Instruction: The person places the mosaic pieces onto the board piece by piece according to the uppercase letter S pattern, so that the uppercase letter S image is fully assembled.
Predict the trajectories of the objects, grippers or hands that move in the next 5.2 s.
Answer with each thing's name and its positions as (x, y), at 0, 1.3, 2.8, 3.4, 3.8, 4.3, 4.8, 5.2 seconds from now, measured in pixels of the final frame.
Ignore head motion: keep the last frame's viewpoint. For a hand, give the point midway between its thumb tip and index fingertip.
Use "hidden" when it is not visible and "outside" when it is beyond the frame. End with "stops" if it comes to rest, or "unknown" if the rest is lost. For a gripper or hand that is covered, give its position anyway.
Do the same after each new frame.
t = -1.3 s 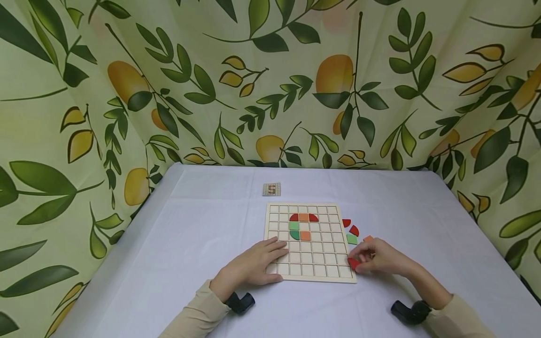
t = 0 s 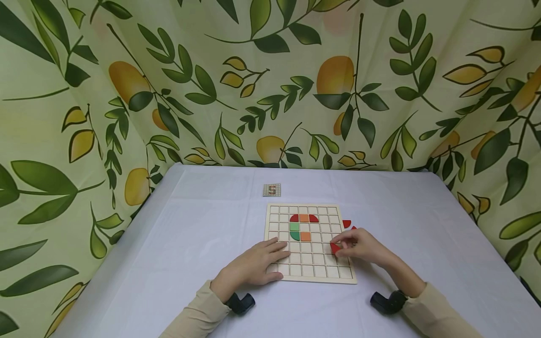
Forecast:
red quarter-circle mosaic piece: (336, 248) (321, 239) (315, 237) stops
right hand: (336, 252) (322, 242) (316, 239) (317, 239) (319, 237) (326, 239) (336, 240) (343, 241)

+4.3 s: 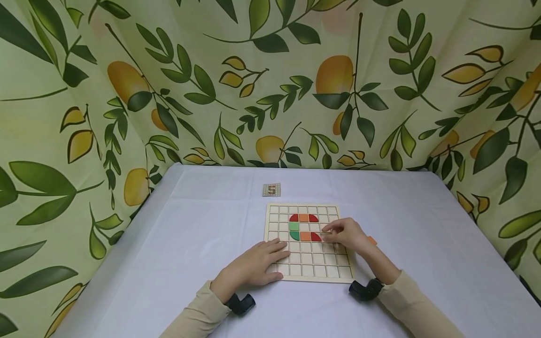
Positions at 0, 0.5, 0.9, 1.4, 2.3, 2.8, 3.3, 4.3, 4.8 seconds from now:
right hand: (326, 239) (336, 239) (343, 241) (352, 243) (359, 245) (360, 246) (360, 245) (354, 245) (347, 246)

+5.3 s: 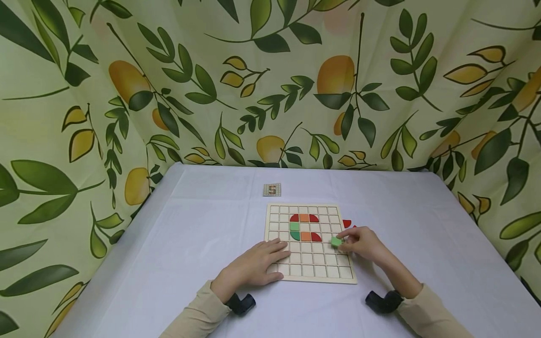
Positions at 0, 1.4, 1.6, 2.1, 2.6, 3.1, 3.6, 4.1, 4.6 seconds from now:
light green square mosaic piece: (336, 242) (323, 246) (321, 246) stops
right hand: (342, 247) (327, 250) (325, 250) (323, 250) (323, 250) (322, 250) (323, 250) (332, 250) (339, 246)

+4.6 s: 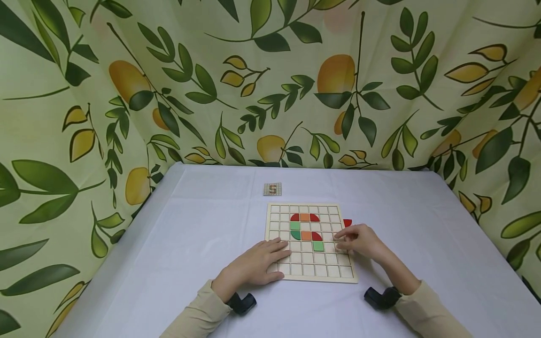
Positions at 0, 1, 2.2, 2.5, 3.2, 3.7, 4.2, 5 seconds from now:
red quarter-circle mosaic piece: (356, 230) (356, 230) (357, 231) (357, 234) (357, 233) (354, 235) (351, 238) (343, 243)
right hand: (340, 246) (354, 238) (360, 235) (361, 237) (360, 237) (357, 239) (353, 242) (344, 247)

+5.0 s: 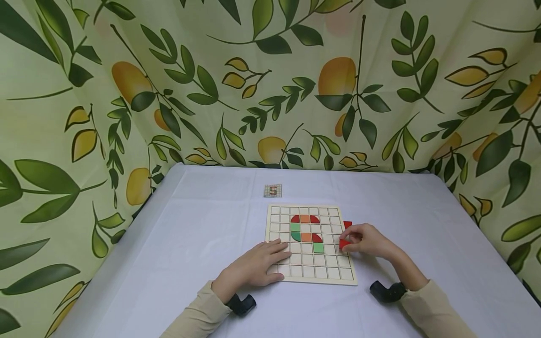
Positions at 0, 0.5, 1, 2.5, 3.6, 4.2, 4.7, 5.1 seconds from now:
red quarter-circle mosaic piece: (343, 245) (339, 247) (333, 250) (321, 259) stops
right hand: (344, 248) (339, 251) (333, 255) (321, 263) (320, 264) (321, 263) (325, 262) (333, 258)

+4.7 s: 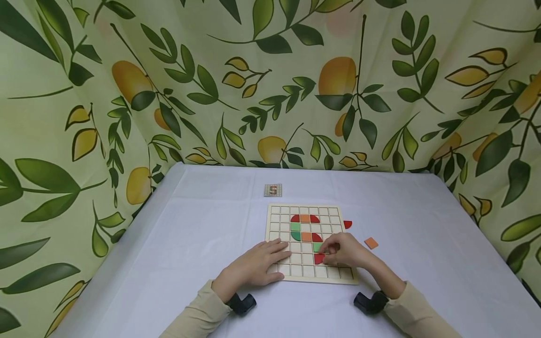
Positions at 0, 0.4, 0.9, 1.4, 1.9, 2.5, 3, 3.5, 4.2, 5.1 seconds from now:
orange square mosaic piece: (371, 243) (371, 243) (371, 243) (371, 243) (371, 243) (371, 243) (371, 243) (371, 242) (369, 242) (358, 241)
right hand: (325, 261) (333, 257) (344, 254) (354, 249) (365, 246) (375, 247) (378, 246) (378, 245) (377, 246) (366, 246)

